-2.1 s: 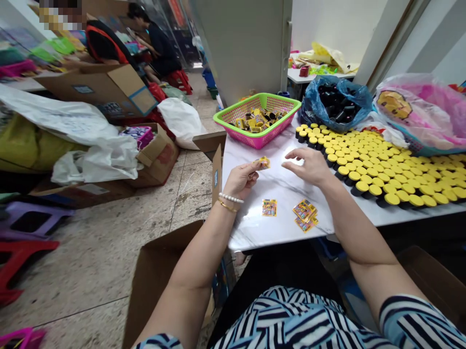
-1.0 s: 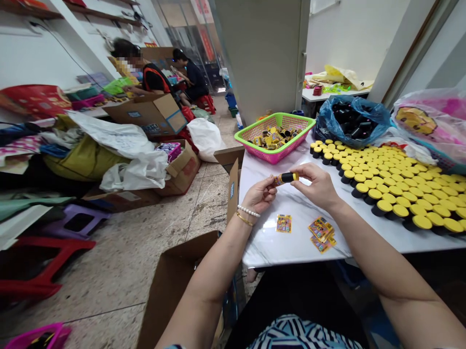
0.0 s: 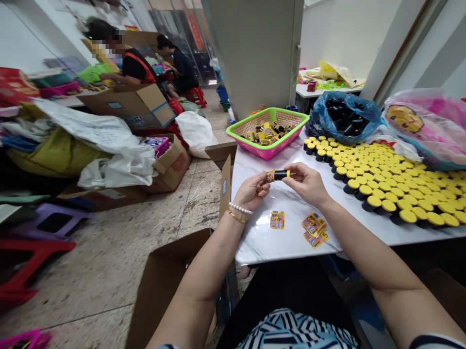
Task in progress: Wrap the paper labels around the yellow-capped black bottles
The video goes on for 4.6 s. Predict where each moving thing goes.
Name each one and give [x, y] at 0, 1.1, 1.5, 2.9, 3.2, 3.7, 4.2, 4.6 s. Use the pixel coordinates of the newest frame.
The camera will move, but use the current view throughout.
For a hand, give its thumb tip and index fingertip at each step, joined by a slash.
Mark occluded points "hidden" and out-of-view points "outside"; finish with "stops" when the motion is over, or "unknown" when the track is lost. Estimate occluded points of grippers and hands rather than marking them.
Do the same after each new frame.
yellow printed label sleeve: [270, 176] [270, 174] [272, 176] [274, 183] [276, 186] [273, 191] [253, 125] hidden
yellow-capped black bottle: [281, 174] [280, 171] [282, 175] [277, 183] [277, 186] [274, 190] [253, 124] hidden
left hand: [269, 172]/[267, 175] [266, 172]/[265, 173] [268, 172]/[266, 175] [280, 186]/[280, 184] [273, 181]/[278, 180] [270, 174]/[276, 190] [251, 167]/[252, 177] [255, 169]/[253, 176]
right hand: [284, 180]/[285, 171] [282, 175]/[284, 167] [283, 178]/[285, 171] [279, 189]/[280, 178] [281, 191]/[279, 177] [275, 191]/[275, 174] [255, 130]/[259, 117] [266, 223]/[264, 217]

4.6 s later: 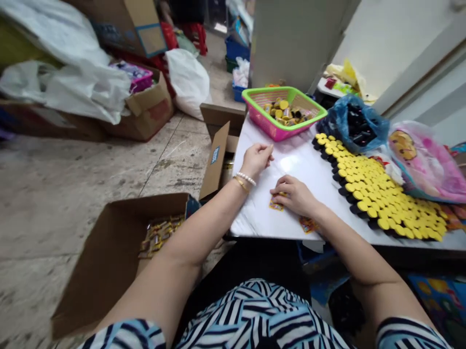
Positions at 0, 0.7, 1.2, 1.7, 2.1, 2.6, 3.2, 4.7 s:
yellow printed label sleeve: [277, 202] [281, 190] [287, 162] [288, 162] [292, 163] [289, 163] [290, 164] [288, 160]
left hand: [276, 146]/[271, 152] [286, 150]/[280, 160] [292, 152]/[285, 162] [292, 153]/[285, 165] [290, 145]/[287, 159] [293, 150]/[287, 161] [293, 151]/[284, 159] [300, 166]/[291, 166]
right hand: [272, 202]/[270, 196] [283, 185]/[287, 186] [292, 163]/[293, 164] [294, 158]/[293, 166] [295, 157]/[294, 167] [293, 159]/[291, 168] [293, 160]/[295, 170] [292, 163]/[292, 166]

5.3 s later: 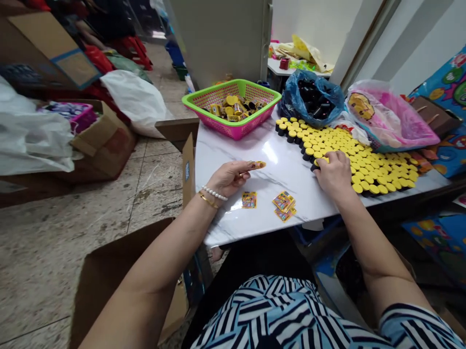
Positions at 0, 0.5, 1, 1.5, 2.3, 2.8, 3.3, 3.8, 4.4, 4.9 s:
yellow printed label sleeve: [258, 165] [280, 153] [271, 151] [268, 151] [270, 151] [268, 151] [270, 154] [271, 153] [270, 150] [268, 155]
yellow-capped black bottle: [317, 165] [300, 147] [281, 144] [279, 150] [284, 146] [278, 149] [279, 153] [280, 151] [277, 149] [272, 157]
left hand: [254, 166]/[257, 165] [276, 150]/[278, 150] [269, 148]/[269, 148] [266, 147]/[266, 148] [267, 147]/[268, 149] [266, 147]/[266, 148] [269, 148]/[269, 152] [270, 151]/[269, 151] [276, 152]/[276, 150] [276, 156]/[275, 155]
right hand: [317, 169]/[318, 164] [302, 147]/[305, 137] [285, 143]/[286, 139] [280, 150]/[285, 145] [284, 147]/[290, 143] [280, 147]/[285, 145] [279, 151]/[285, 148] [282, 149]/[287, 147] [280, 155]/[284, 145] [275, 163]/[277, 154]

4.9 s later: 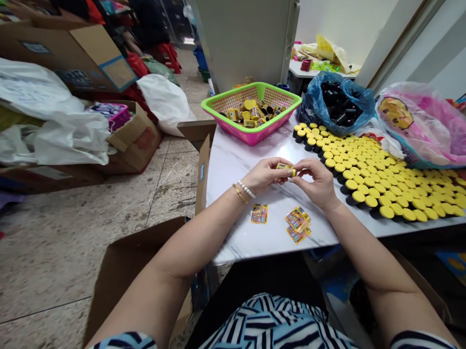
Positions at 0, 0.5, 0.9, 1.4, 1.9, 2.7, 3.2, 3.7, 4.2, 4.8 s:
left hand: [294, 172]/[293, 169] [292, 162]/[287, 173] [291, 161]/[292, 175] [288, 158]/[289, 174] [286, 159]/[283, 179] [289, 162]/[290, 178] [291, 169]/[288, 171] [295, 166]/[288, 176] [296, 165]/[292, 167] [293, 165]/[287, 176]
right hand: [292, 178]/[295, 169] [288, 178]/[289, 159] [297, 180]/[296, 168] [294, 176]/[293, 168] [287, 181]/[287, 171] [287, 184]/[290, 165] [291, 180]/[291, 171] [296, 184]/[296, 174] [295, 173]/[295, 170] [290, 181]/[293, 162]

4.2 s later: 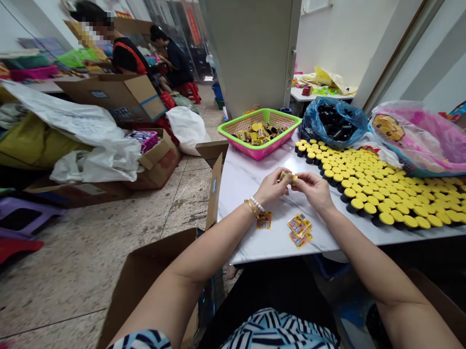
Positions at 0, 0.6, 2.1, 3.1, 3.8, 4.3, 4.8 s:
yellow printed label sleeve: [287, 177] [286, 183] [279, 183] [279, 182] [286, 181] [277, 183] [254, 134]
yellow-capped black bottle: [290, 178] [288, 184] [281, 185] [281, 183] [288, 180] [280, 184] [256, 134]
left hand: [293, 172]/[292, 175] [290, 173]/[287, 183] [286, 172]/[284, 184] [284, 176]/[281, 181] [287, 178]/[289, 176] [282, 170]/[283, 182] [259, 156]/[263, 168]
right hand: [293, 180]/[294, 178] [289, 187]/[291, 171] [287, 186]/[288, 181] [284, 188]/[287, 177] [290, 184]/[287, 172] [281, 192]/[282, 181] [265, 134]/[269, 133]

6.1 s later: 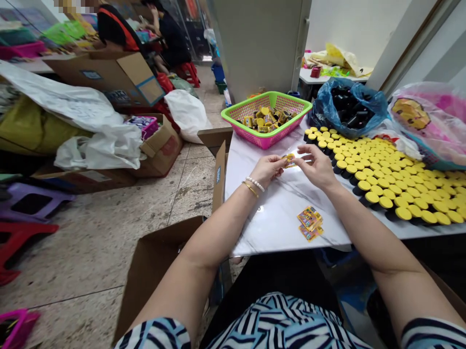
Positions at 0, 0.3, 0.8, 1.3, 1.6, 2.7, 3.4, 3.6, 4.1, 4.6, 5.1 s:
yellow printed label sleeve: [289, 160] [295, 165] [298, 162] [291, 164] [292, 168] [303, 175] [299, 169] [299, 171] [306, 167] [290, 165] [294, 163]
yellow-capped black bottle: hidden hidden hidden hidden hidden [336, 181] [313, 171] [313, 173] [315, 168] [294, 164] [300, 164]
left hand: [293, 160]/[285, 166] [296, 161]/[290, 164] [290, 155]/[290, 162] [297, 159]/[292, 163] [298, 164]/[294, 167] [302, 173]/[303, 174] [299, 166]/[298, 167] [299, 166]/[298, 167] [298, 160]/[297, 163] [296, 162]/[294, 161] [300, 163]/[296, 162]
right hand: [292, 163]/[295, 154] [295, 161]/[297, 167] [301, 157]/[300, 163] [294, 164]/[294, 166] [301, 166]/[301, 169] [341, 186]/[341, 174] [316, 171]/[320, 170] [314, 172]/[322, 171] [315, 174]/[325, 167] [298, 168]/[296, 158] [300, 171]/[302, 166]

